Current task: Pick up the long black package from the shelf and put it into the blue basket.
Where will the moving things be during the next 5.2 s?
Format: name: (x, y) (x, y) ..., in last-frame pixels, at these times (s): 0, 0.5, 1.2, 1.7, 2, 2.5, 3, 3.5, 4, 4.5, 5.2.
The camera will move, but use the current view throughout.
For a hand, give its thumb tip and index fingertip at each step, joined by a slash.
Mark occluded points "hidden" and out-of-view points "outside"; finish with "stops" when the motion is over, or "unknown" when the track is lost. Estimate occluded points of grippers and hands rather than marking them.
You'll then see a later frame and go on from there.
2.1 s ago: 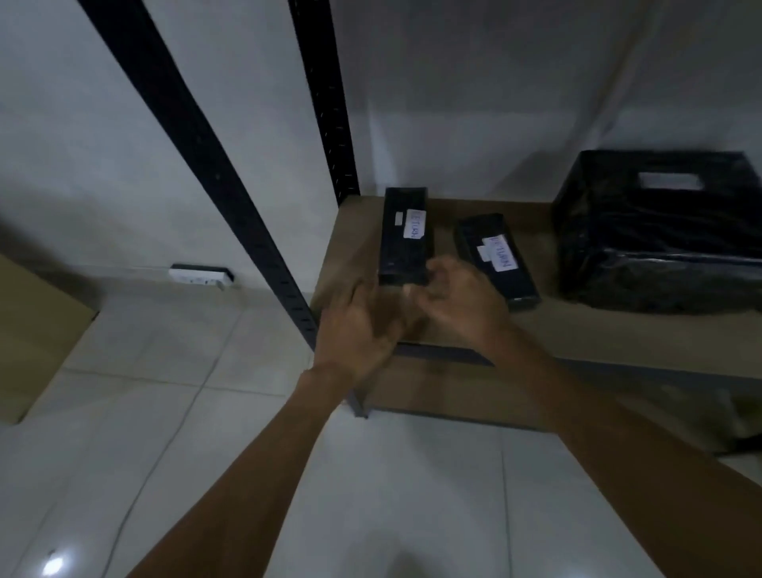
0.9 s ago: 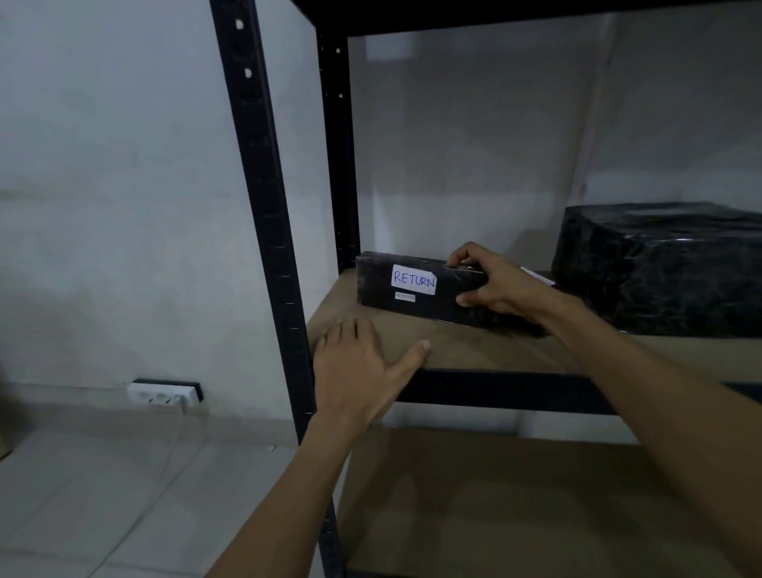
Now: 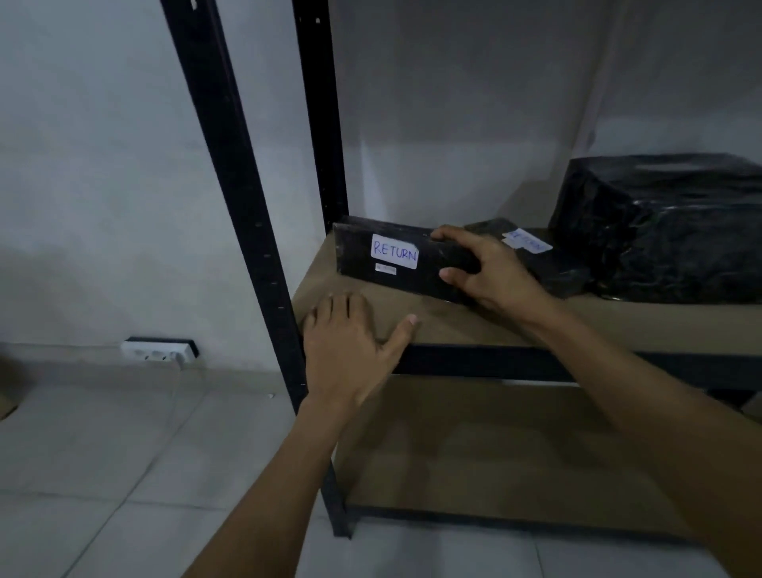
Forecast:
long flat black package: (405, 260) (558, 292) hidden hidden hidden hidden hidden hidden hidden outside outside
left hand: (405, 314)/(362, 318) (420, 510)/(378, 451) unknown
right hand: (441, 272)/(432, 230) (657, 319)/(668, 276) unknown

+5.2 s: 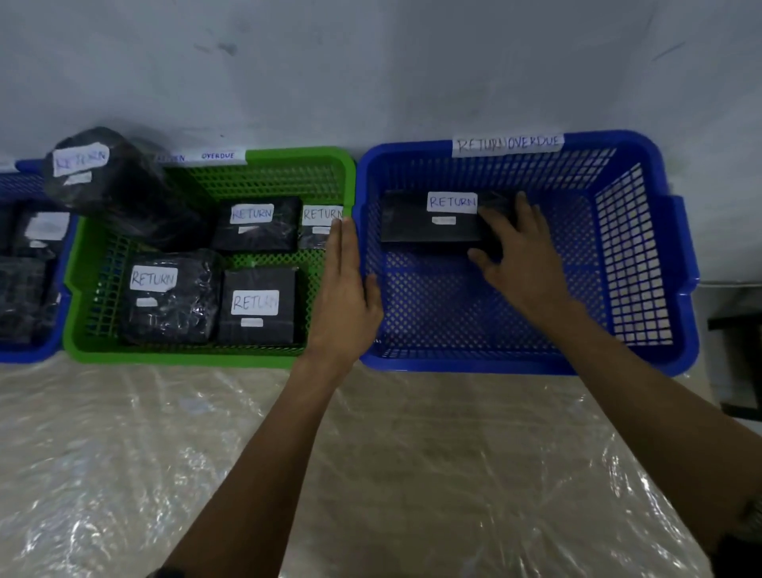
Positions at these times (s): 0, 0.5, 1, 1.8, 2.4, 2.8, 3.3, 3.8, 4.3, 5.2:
left hand: (371, 271)/(346, 214) (374, 272)/(346, 212) (337, 307)/(341, 291) outside outside outside outside outside outside outside
right hand: (470, 249)/(484, 206) (475, 239)/(486, 195) (429, 305)/(437, 287) outside outside outside outside outside outside outside

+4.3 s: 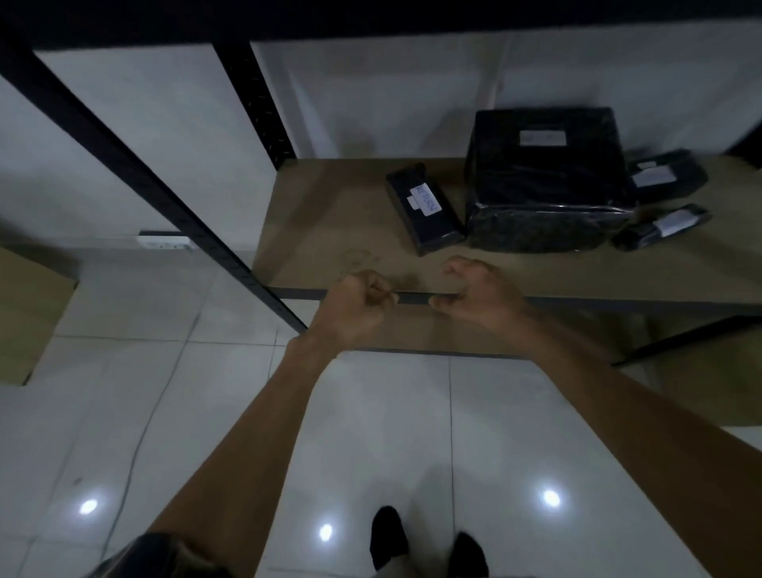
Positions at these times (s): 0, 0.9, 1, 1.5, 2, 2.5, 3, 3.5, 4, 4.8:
long black wrapped package: (425, 209) (394, 220) (387, 225) (384, 247) (388, 244) (397, 240) (396, 283) outside hidden hidden
left hand: (391, 299)/(392, 298) (388, 273)/(358, 234) (389, 272)/(351, 228) (376, 262)/(327, 225) (363, 247)/(353, 229) (371, 252)/(354, 231) (362, 277)/(352, 272) outside/(315, 574) unknown
right hand: (429, 298)/(438, 273) (405, 247)/(417, 211) (405, 256)/(411, 221) (420, 272)/(404, 246) (417, 270)/(430, 230) (438, 295)/(456, 274) (464, 368)/(470, 332) outside unknown

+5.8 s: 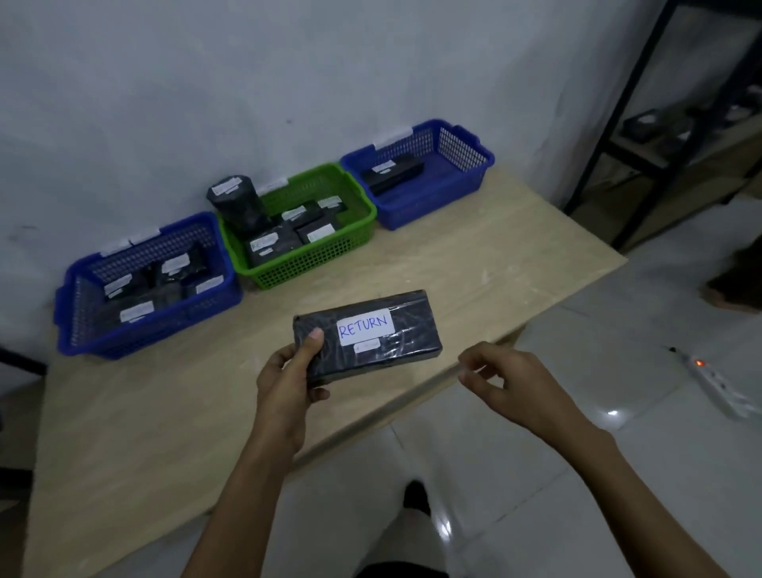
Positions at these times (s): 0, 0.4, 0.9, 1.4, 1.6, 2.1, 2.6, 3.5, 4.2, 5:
long black wrapped package: (368, 336) (421, 205) (436, 137) (424, 145) (416, 153) (408, 160) (407, 160) (406, 165) (415, 145) (462, 160)
left hand: (319, 331)/(316, 342) (381, 219)/(373, 238) (403, 152)/(391, 184) (400, 157)/(391, 188) (392, 170)/(380, 189) (410, 189)/(392, 189) (408, 189)/(389, 187) (414, 192)/(391, 178) (412, 165)/(401, 163) (444, 291)/(424, 292)
right hand: (460, 377)/(462, 370) (490, 250)/(488, 246) (488, 172)/(484, 170) (466, 171)/(459, 167) (458, 181)/(450, 172) (460, 211)/(449, 190) (460, 212)/(448, 190) (459, 214)/(449, 190) (456, 193)/(444, 175) (474, 281)/(457, 272)

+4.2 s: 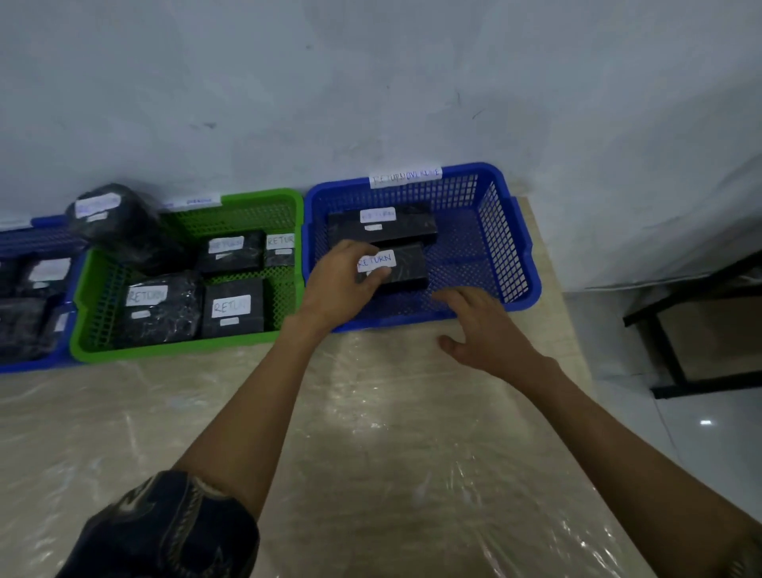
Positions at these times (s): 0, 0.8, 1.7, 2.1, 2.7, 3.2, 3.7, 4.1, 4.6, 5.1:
left hand: (385, 269)/(374, 252) outside outside outside outside outside outside outside outside outside
right hand: (438, 342)/(436, 297) outside outside outside outside outside outside outside outside outside

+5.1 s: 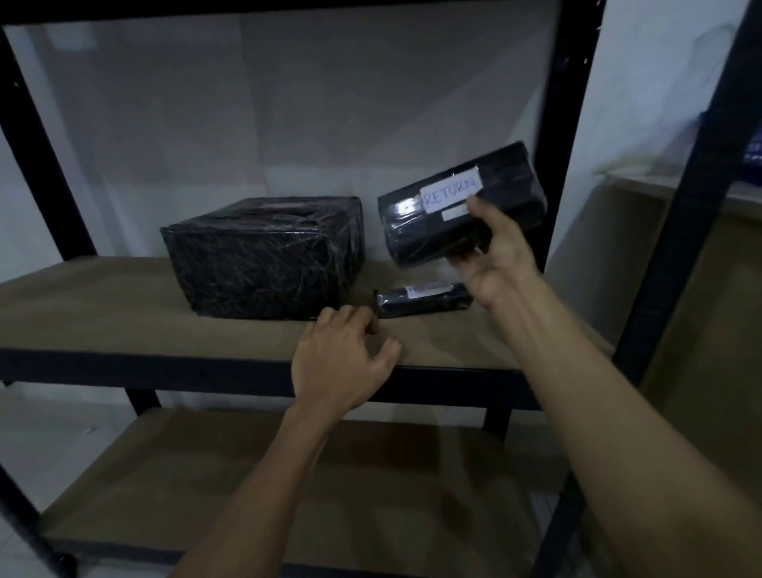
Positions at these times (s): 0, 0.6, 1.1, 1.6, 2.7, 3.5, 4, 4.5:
thick long black package: (462, 204) (448, 251) (442, 270) (468, 299) outside hidden hidden hidden
left hand: (391, 337)/(375, 332) (388, 334)/(369, 339) (388, 340)/(367, 352) (426, 275)/(393, 299) unknown
right hand: (457, 206)/(460, 205) (451, 249)/(449, 243) (451, 275)/(484, 275) (520, 284)/(521, 326) unknown

